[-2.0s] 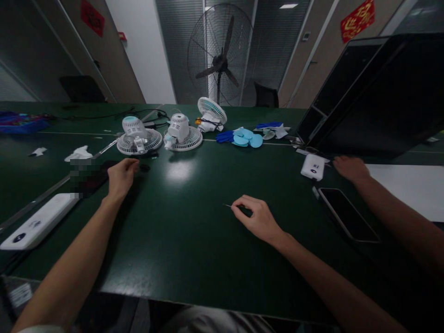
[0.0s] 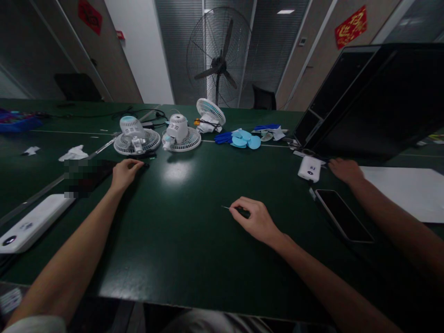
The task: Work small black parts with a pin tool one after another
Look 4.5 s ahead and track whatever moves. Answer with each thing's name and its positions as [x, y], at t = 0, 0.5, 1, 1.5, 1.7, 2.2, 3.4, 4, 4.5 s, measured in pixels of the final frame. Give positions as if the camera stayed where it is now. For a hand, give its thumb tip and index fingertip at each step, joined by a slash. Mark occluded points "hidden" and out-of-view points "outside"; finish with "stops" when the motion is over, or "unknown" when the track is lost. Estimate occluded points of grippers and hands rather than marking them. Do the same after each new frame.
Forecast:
small black plastic part: [145, 166] [144, 167] [143, 167] [142, 167] [142, 167] [142, 167] [144, 165] [156, 167] [158, 169]
left hand: [143, 164]/[141, 164] [143, 170]/[142, 165] [139, 169]/[139, 167] [135, 170]/[134, 167] [133, 175]/[133, 173] [137, 174]/[135, 172] [142, 168]/[141, 164] [155, 170]/[155, 167] [166, 169]/[167, 167]

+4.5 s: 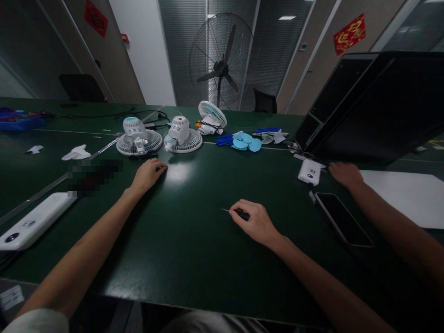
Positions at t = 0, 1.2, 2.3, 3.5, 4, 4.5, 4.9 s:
thin pin tool with black handle: [235, 212] [234, 212] [237, 214] [233, 213] [239, 207] [242, 202] [243, 203]
small black plastic part: [159, 169] [156, 171] [211, 209] [214, 211] [216, 211] [221, 213] [162, 173]
left hand: [166, 170]/[168, 168] [157, 169]/[155, 168] [219, 215]/[221, 210] [223, 221]/[222, 215] [222, 221]/[227, 207] [220, 218]/[229, 210] [166, 176]/[169, 171]
right hand: [232, 212]/[230, 215] [232, 213]/[230, 215] [233, 215]/[231, 216] [229, 211]/[230, 214] [234, 205]/[234, 207] [237, 200]/[237, 204] [237, 202]/[237, 205]

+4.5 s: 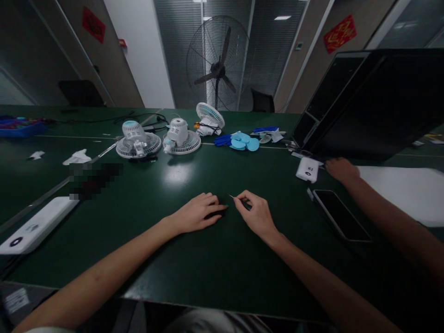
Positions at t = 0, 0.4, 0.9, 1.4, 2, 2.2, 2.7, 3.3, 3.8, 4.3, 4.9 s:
small black plastic part: [220, 212] [162, 175] [145, 172] [143, 173] [140, 174] [140, 174] [140, 174] [142, 174] [142, 173] stops
left hand: [219, 217]/[228, 209] [166, 178]/[168, 172] [152, 171]/[147, 169] [149, 168]/[149, 167] [136, 164]/[134, 161] [138, 165]/[134, 161] [137, 166]/[134, 164] [143, 173]/[140, 172] [142, 172]/[139, 170] [141, 172]/[138, 170] [145, 172]/[142, 171]

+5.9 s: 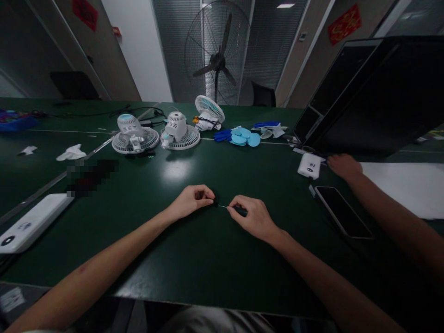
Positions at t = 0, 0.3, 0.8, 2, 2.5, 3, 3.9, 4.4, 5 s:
small black plastic part: [214, 201] [216, 206] [214, 207] [210, 203] [145, 168] [144, 169] [146, 168] [146, 168] [165, 173]
left hand: [214, 203]/[214, 200] [220, 212]/[223, 202] [221, 215]/[225, 206] [208, 205]/[217, 203] [148, 172]/[146, 167] [138, 177]/[136, 176] [146, 167]/[143, 167] [145, 167]/[143, 168] [166, 172]/[165, 171]

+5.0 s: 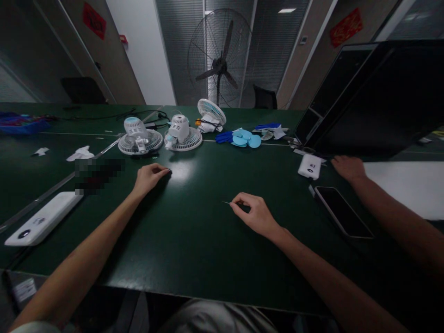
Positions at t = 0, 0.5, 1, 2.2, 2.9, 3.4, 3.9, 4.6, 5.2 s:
small black plastic part: [169, 173] [216, 202] [213, 206] [211, 208] [210, 208] [214, 209] [166, 172] [146, 168] [146, 168]
tiny green circuit board: hidden hidden [219, 208] [220, 211] [216, 208] [205, 213] [193, 218] [194, 214] [195, 211]
left hand: [170, 172]/[168, 172] [216, 206]/[218, 202] [218, 211]/[223, 202] [217, 214]/[224, 207] [217, 214]/[224, 207] [215, 215]/[225, 206] [165, 176]/[169, 169] [198, 223]/[196, 212] [195, 212]/[194, 210]

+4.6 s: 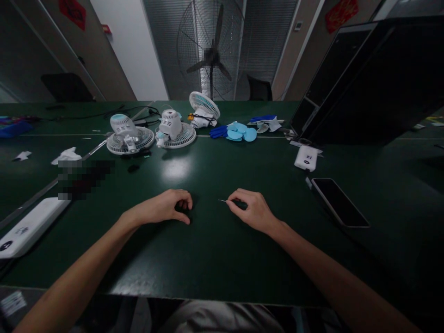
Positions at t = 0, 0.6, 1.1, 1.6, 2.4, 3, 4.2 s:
small black plastic part: [133, 168] [133, 168] [133, 168] [131, 168] [143, 170] [154, 172] [201, 207]
tiny green circuit board: [188, 214] [188, 211] [134, 167] hidden hidden hidden [210, 207]
left hand: [192, 223]/[190, 212] [188, 212]/[187, 210] [134, 169]/[128, 167] [132, 168]/[126, 167] unknown

